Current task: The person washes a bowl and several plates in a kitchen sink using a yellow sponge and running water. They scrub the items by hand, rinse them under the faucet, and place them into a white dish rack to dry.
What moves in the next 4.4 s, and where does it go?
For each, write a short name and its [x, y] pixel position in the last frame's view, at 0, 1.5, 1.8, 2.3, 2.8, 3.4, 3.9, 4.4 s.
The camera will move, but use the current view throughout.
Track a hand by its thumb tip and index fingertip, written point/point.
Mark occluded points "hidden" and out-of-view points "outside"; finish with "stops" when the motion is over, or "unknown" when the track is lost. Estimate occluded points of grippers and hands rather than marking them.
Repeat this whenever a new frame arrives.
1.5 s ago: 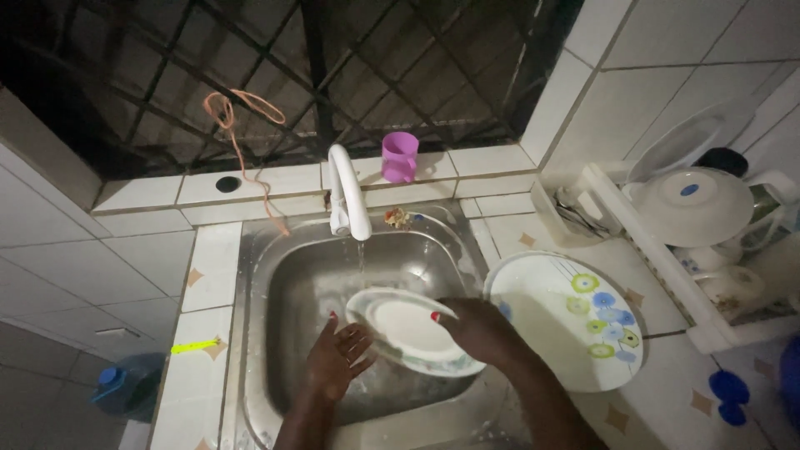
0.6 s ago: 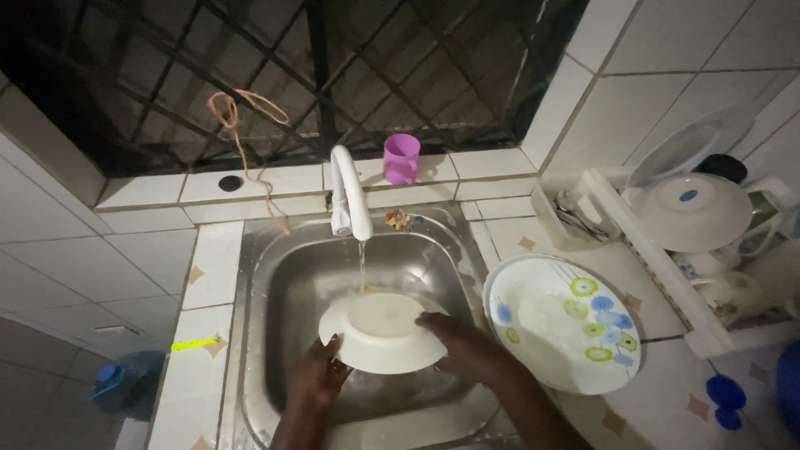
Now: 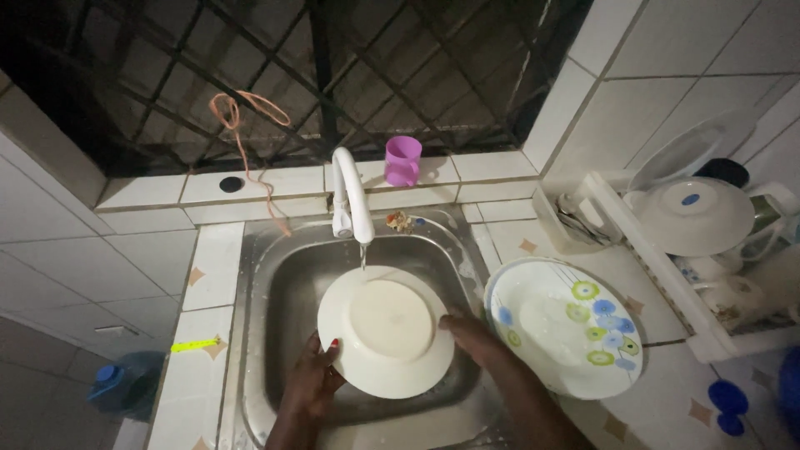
white plate with green patterned rim: [386, 330] [380, 313] [379, 314] [375, 315] [371, 316] [372, 316] [372, 317] [358, 316]
left hand: [336, 341]/[333, 324] [316, 333]/[317, 337] [317, 333]/[315, 335] [313, 338]/[322, 339] [311, 342]/[321, 344] [310, 341]/[319, 343] [310, 344]/[318, 344] [296, 345]/[307, 351]
right hand: [442, 321]/[443, 309] [461, 283]/[450, 280] [460, 284]/[450, 284] [454, 282]/[444, 281] [449, 278]/[437, 278] [450, 278]/[439, 275] [450, 279]/[443, 283] [433, 272]/[417, 270]

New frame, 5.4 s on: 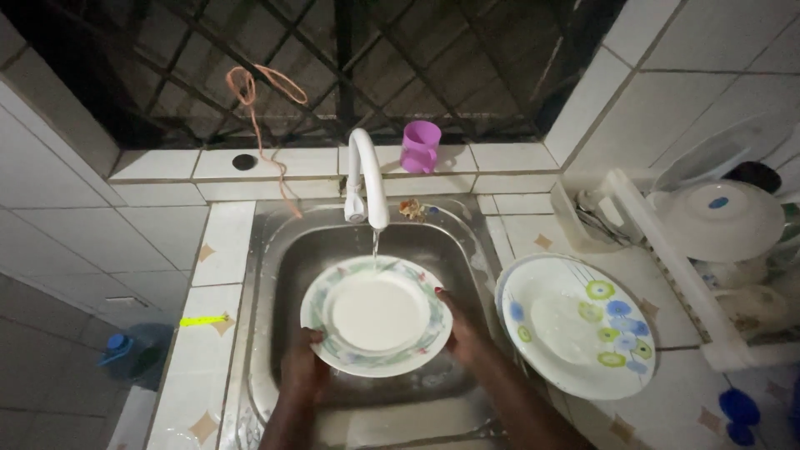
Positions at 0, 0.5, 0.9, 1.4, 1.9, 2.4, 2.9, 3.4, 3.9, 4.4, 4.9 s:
white plate with green patterned rim: [376, 315] [391, 301] [449, 279] [476, 261] [481, 252] [483, 239] [483, 241] stops
left hand: [319, 338]/[323, 337] [326, 334]/[326, 325] [340, 375]/[353, 359] [351, 363]/[338, 350] [356, 360]/[324, 362] [357, 360]/[320, 366] [350, 366]/[344, 347] [355, 360]/[322, 367] [354, 355]/[322, 367] [351, 365]/[340, 353] [354, 361]/[332, 360]
right hand: [435, 295]/[418, 299] [443, 302]/[429, 293] [492, 271]/[491, 274] [512, 247]/[509, 247] [514, 238]/[511, 250] [521, 233]/[514, 229] [519, 234]/[511, 232] [516, 231]/[507, 222] [521, 231]/[512, 225] [521, 233]/[513, 234] [517, 236]/[508, 236]

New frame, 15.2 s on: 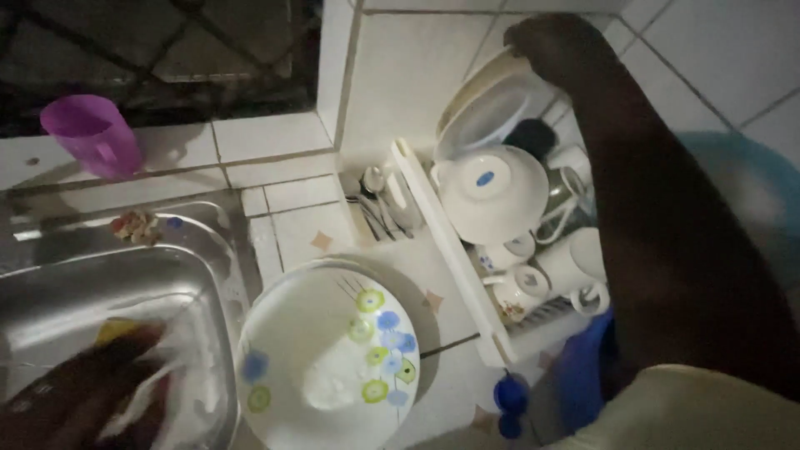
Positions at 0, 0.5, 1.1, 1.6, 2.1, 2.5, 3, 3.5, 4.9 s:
white plate with green patterned rim: [490, 90] [525, 50] [536, 108] [483, 117] [475, 115] [475, 118] [491, 112] [514, 109] [510, 135]
left hand: [217, 355]/[212, 335] [440, 169]/[414, 155] [438, 118]/[437, 117] [439, 112]/[441, 111] [442, 111]/[445, 110] [449, 111]/[448, 110] [464, 138]/[468, 102] [488, 137]/[480, 81] [208, 427]/[200, 398]
right hand: [517, 58]/[507, 56] [589, 24]/[568, 2] [609, 76]/[589, 65] [516, 86]/[507, 91] [499, 99]/[486, 93] [489, 91]/[485, 95] [513, 97]/[511, 93] [538, 104]/[543, 86] [386, 341]/[415, 317]

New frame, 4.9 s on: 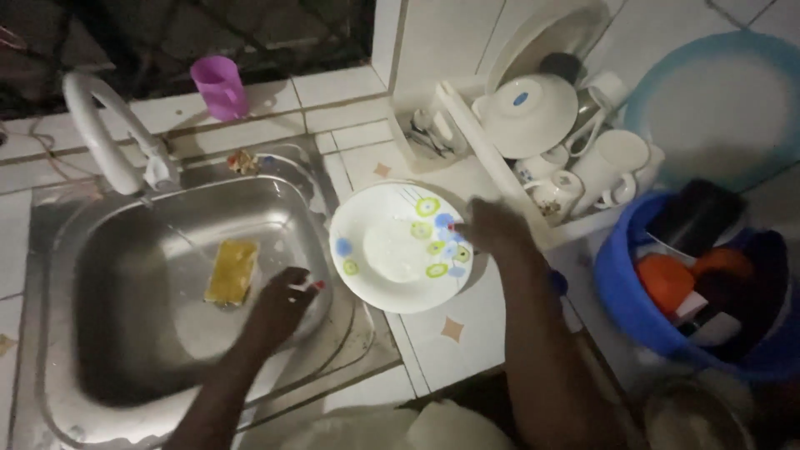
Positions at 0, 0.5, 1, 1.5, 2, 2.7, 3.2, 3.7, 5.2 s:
white plate with blue and green flowers: [401, 247] [408, 238] [408, 239] [413, 240] [410, 241] [412, 245] [410, 242] [416, 236] [243, 266]
left hand: [317, 287]/[307, 273] [347, 250]/[334, 249] [353, 251]/[330, 231] [351, 248]/[340, 252] [340, 247]/[338, 252] [361, 245]/[336, 249] [375, 254]/[351, 252] [369, 248]/[357, 235] [189, 296]/[165, 282]
right hand: [446, 230]/[468, 215] [448, 243]/[477, 245] [439, 255]/[480, 250] [444, 266]/[473, 272] [444, 265]/[474, 270] [450, 256]/[476, 261] [447, 258]/[474, 259] [449, 248]/[469, 263] [188, 234]/[186, 247]

